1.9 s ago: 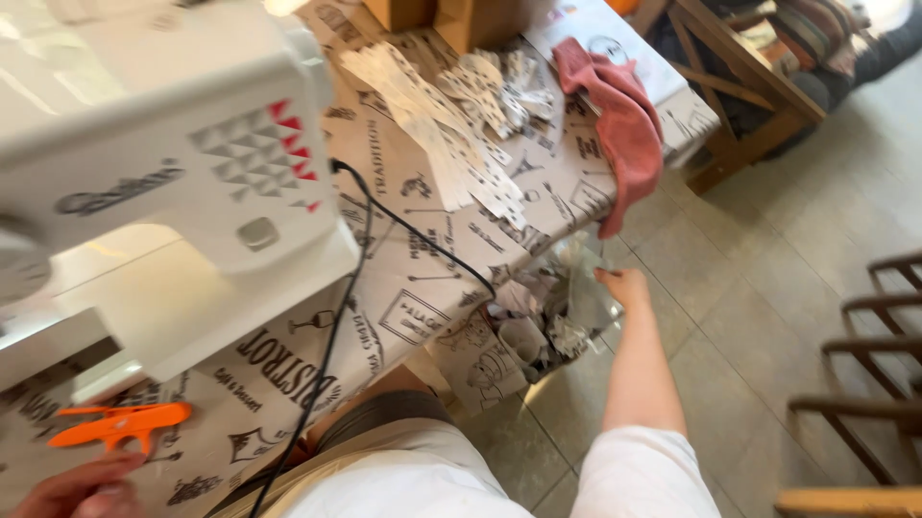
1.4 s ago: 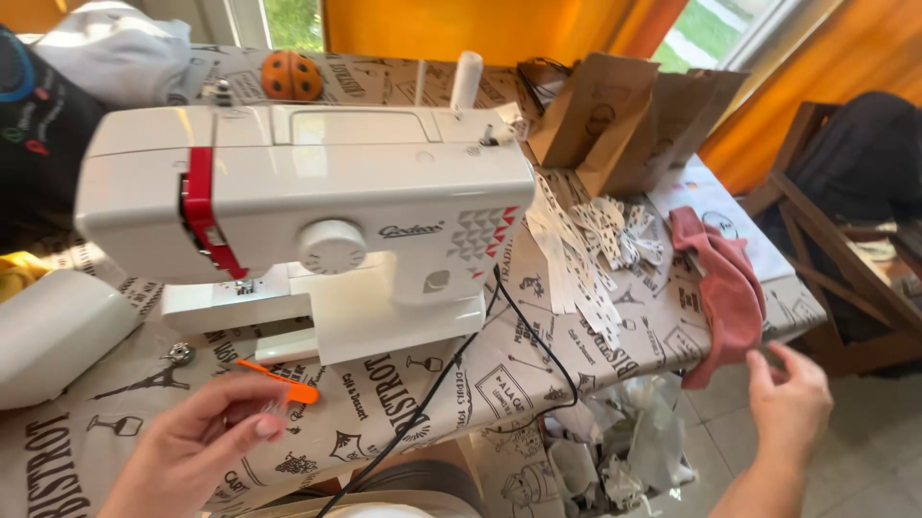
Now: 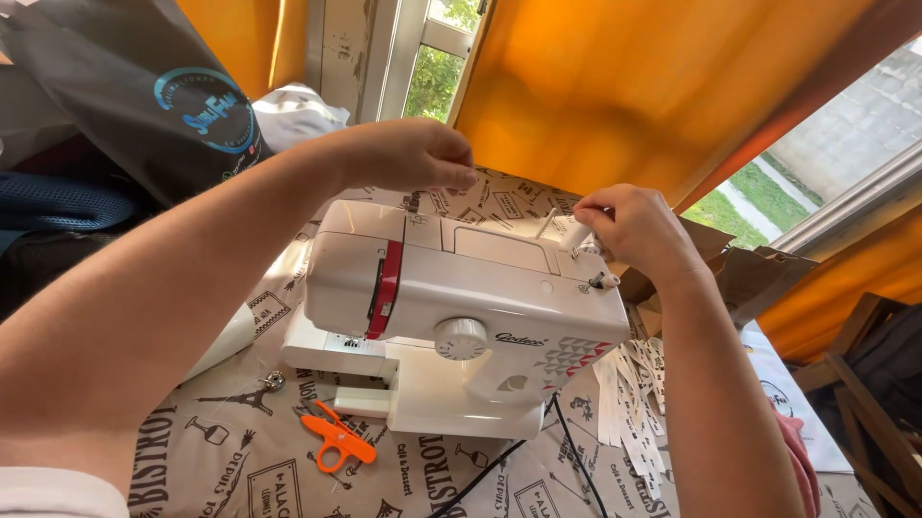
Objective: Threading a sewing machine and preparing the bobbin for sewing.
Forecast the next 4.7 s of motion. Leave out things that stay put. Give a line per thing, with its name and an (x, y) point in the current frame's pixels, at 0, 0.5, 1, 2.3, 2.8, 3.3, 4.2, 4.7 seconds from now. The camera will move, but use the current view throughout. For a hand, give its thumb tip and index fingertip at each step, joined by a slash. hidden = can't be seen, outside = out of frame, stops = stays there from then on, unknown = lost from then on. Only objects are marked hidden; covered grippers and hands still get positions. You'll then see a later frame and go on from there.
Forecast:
left hand: (467, 185)/(464, 193) (443, 206)/(440, 212) (461, 212)/(437, 219) (461, 214)/(438, 222) (461, 214)/(439, 224) (454, 215)/(433, 222) (452, 212)/(434, 220) (489, 200)/(470, 205)
right hand: (580, 217)/(575, 212) (579, 217)/(582, 210) (578, 219)/(583, 223) (563, 219)/(583, 226) (558, 220)/(573, 225) (572, 226)/(568, 219) (473, 509)/outside (485, 261)/(517, 194)

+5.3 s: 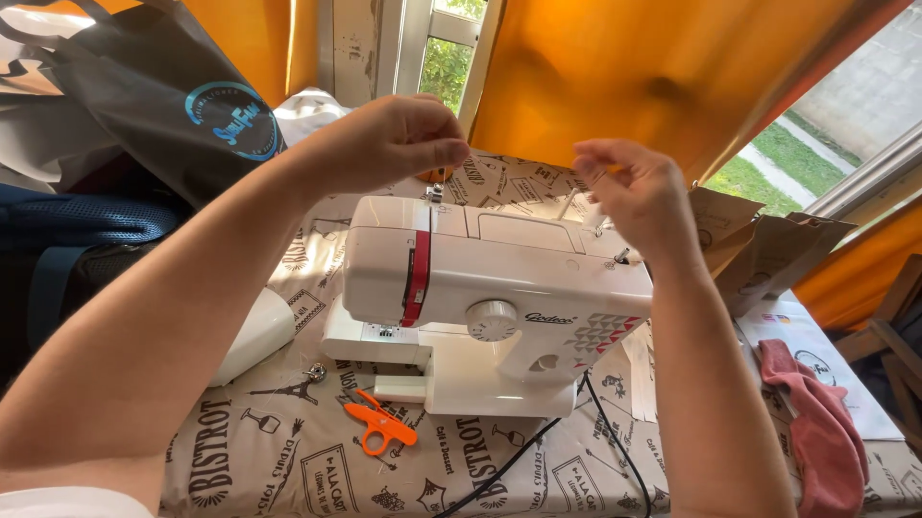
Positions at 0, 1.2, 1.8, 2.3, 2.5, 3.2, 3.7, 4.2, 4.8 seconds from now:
clear plastic bobbin: hidden hidden hidden hidden (459, 162) (473, 139) (480, 131) (497, 162) (516, 185)
white thread strand: hidden hidden hidden (496, 158) (494, 161) (495, 154) (500, 153) (512, 165) (525, 174)
left hand: (464, 149)/(455, 166) (426, 98)/(421, 124) (476, 140)/(461, 163) (445, 172)/(469, 148) (475, 182)/(461, 156) (474, 137)/(463, 127) (479, 132)/(483, 130) (490, 170)/(499, 162) (506, 186)/(519, 176)
right hand: (584, 159)/(581, 152) (580, 183)/(605, 194) (478, 168)/(480, 103) (520, 162)/(517, 166) (519, 166)/(517, 166) (521, 170)/(517, 169) (522, 166)/(516, 162) (527, 172)/(526, 170) (528, 166)/(524, 169)

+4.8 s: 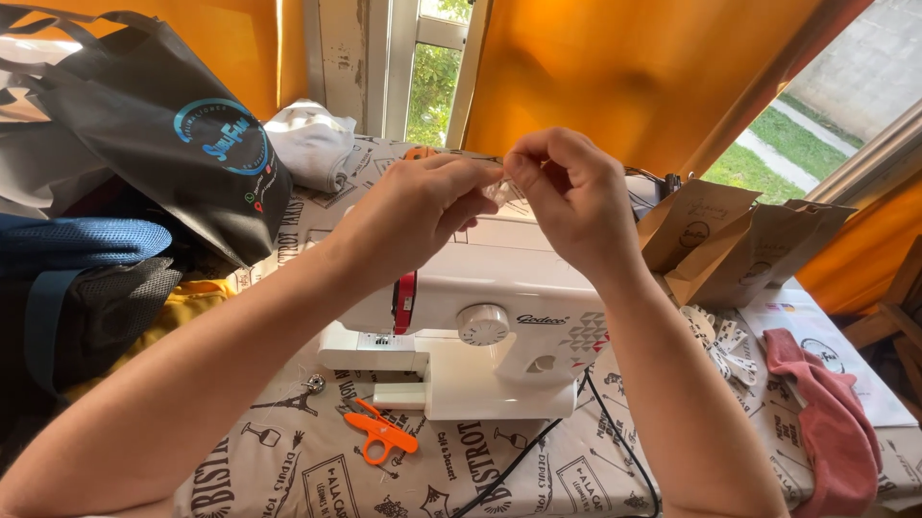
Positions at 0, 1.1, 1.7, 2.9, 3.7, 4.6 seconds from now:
clear plastic bobbin: (497, 189) (523, 203) (538, 211) (463, 138) hidden hidden
white thread strand: (506, 177) (531, 191) (545, 196) (483, 164) (443, 155) hidden
left hand: (487, 190)/(500, 178) (517, 208)/(522, 199) (527, 208)/(535, 204) (456, 151)/(471, 133) (430, 141)/(432, 132) (613, 237)/(612, 239)
right hand: (508, 168)/(504, 172) (539, 186)/(533, 188) (546, 195)/(546, 196) (500, 181)/(492, 185) (465, 180)/(455, 171) (679, 350)/(684, 330)

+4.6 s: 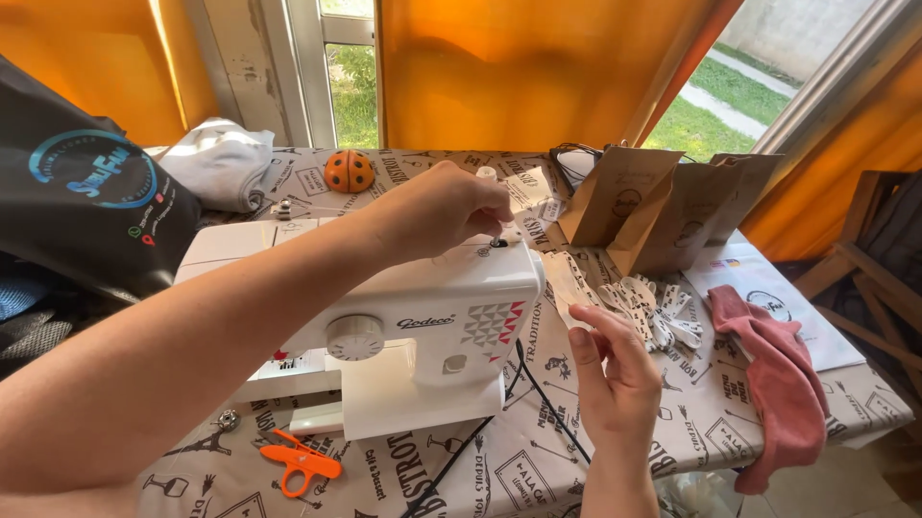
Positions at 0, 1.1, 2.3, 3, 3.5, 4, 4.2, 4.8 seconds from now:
left hand: (498, 223)/(499, 225) (495, 240)/(504, 223) (482, 239)/(478, 239) (475, 228)/(461, 246) (493, 219)/(499, 213) (167, 429)/(161, 409) (143, 440)/(137, 431) (249, 434)/(252, 421)
right hand: (575, 335)/(577, 312) (514, 362)/(530, 350) (521, 373)/(534, 361) (521, 374)/(533, 365) (520, 373)/(532, 362) (518, 376)/(530, 365) (516, 371)/(524, 356) (494, 392)/(500, 378)

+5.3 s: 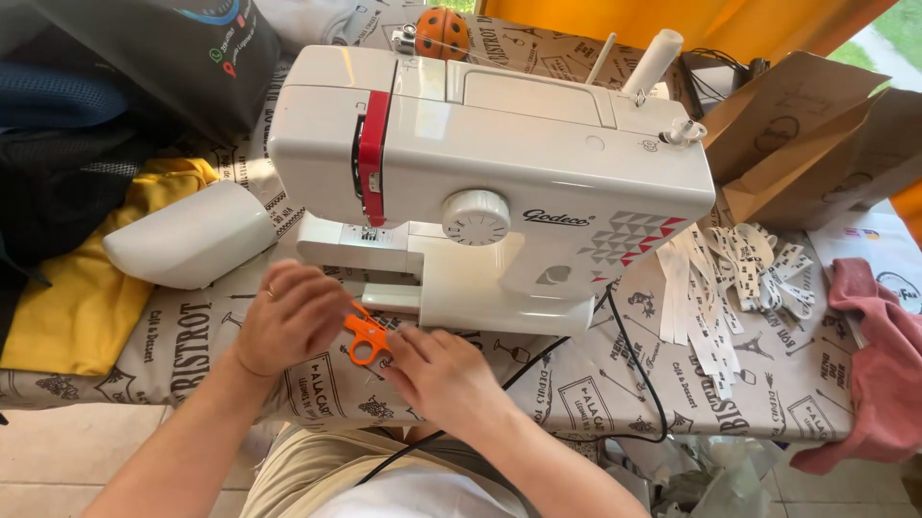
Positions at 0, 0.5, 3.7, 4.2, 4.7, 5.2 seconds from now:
orange thread snips: (367, 334) (530, 363) (659, 352) stops
left hand: (341, 306)/(347, 300) (328, 336)/(337, 318) outside/(369, 511) (355, 453)/(351, 451) (277, 307)/(272, 299) (354, 334)/(360, 331)
right hand: (385, 364)/(393, 338) (550, 386)/(536, 357) outside (470, 503)/(484, 499) (621, 379)/(622, 377) (507, 381)/(505, 369)

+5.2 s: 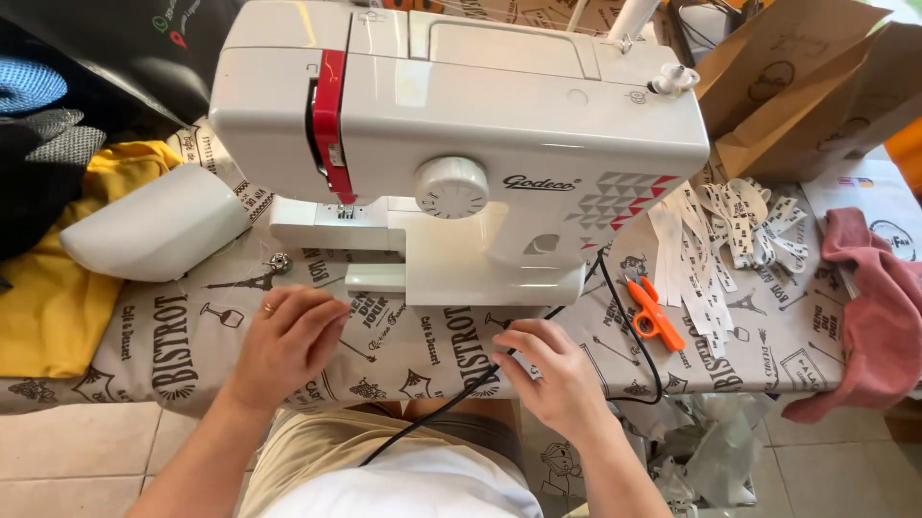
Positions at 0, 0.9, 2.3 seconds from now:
left hand: (343, 313)/(349, 309) (334, 300)/(339, 296) (317, 308)/(314, 294)
right hand: (502, 350)/(500, 338) (370, 360)/(360, 323) (823, 436)/(821, 433)

